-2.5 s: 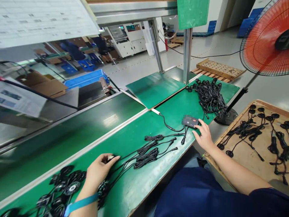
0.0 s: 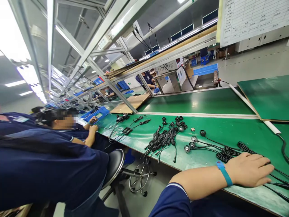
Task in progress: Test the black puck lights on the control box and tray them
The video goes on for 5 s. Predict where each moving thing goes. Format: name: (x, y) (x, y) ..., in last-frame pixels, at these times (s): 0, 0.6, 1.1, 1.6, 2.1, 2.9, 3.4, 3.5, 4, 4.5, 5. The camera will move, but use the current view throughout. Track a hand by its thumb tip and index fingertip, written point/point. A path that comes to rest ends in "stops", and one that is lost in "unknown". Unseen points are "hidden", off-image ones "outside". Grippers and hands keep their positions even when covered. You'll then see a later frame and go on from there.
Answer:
left hand: (270, 177)/(265, 169) (271, 174)/(270, 164) (208, 163)/(210, 153) (212, 168)/(212, 148) unknown

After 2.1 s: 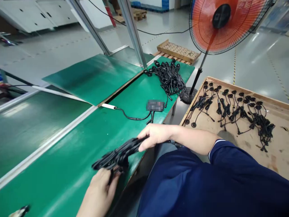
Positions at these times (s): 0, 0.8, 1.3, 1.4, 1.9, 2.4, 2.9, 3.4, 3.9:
black puck light with cable: hidden (135, 187) (203, 132) (220, 121) (209, 107) (190, 134) stops
black puck light with cable: hidden hidden hidden hidden hidden hidden (153, 202) (227, 99) hidden
right hand: (137, 155)/(139, 151) (134, 175)/(134, 172) (189, 123)/(188, 120) (208, 108)/(206, 106) (206, 108)/(205, 107) (192, 127)/(190, 126) (154, 176)/(156, 174) (239, 85)/(239, 88) unknown

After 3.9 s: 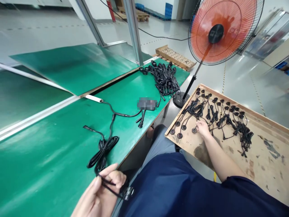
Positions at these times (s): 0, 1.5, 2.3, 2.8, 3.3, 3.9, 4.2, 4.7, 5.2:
black puck light with cable: (127, 193) (144, 176) (184, 136) (184, 136) (184, 136) (184, 136) (184, 136) (184, 136) hidden
black puck light with cable: hidden (138, 177) (123, 184) (114, 189) (148, 175) (234, 108) (205, 133) (197, 136) hidden
left hand: (102, 174)/(112, 167) (129, 168)/(139, 167) unknown

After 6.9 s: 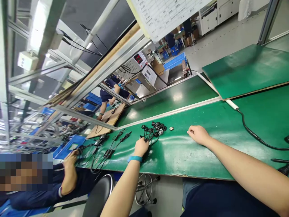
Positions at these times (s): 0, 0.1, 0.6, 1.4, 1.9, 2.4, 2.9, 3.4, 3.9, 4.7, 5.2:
black puck light with cable: hidden hidden hidden (165, 164) (176, 160) (175, 158) (175, 161) (178, 164) stops
black puck light with cable: hidden hidden hidden (168, 156) (181, 146) (180, 146) (180, 146) (181, 147) (181, 148) (180, 137) (178, 139)
black puck light with cable: hidden hidden hidden (175, 159) (193, 150) stops
black puck light with cable: hidden hidden hidden (171, 147) (180, 136) (180, 141) (180, 141) (180, 141) (180, 141) hidden hidden
left hand: (148, 143)/(145, 143) (143, 140)/(140, 141) (132, 134)/(132, 135) (191, 150)/(193, 154) (200, 161)/(196, 150) (181, 158)/(179, 154) (181, 159)/(179, 152) (189, 141)/(187, 137) (183, 154)/(180, 146) (182, 135)/(178, 142) (179, 137)/(178, 139)
right hand: (188, 132)/(189, 135) (188, 133)/(190, 135) (183, 140)/(184, 137) (209, 165)/(213, 161) (229, 144)/(227, 135) (215, 159)/(213, 156) (226, 159)/(225, 155) (224, 143)/(222, 141) (219, 138)/(216, 135) (223, 145)/(225, 141) (225, 145)/(225, 143)

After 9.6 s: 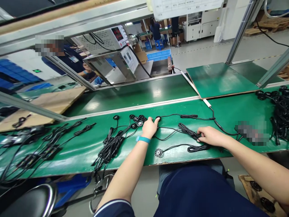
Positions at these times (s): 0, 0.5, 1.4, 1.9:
left hand: (158, 118)/(152, 120) (157, 118)/(152, 120) (224, 150)/(222, 148) (224, 142)/(225, 142)
right hand: (199, 138)/(199, 136) (198, 124)/(199, 124) (232, 144)/(229, 142) (233, 141)/(228, 140)

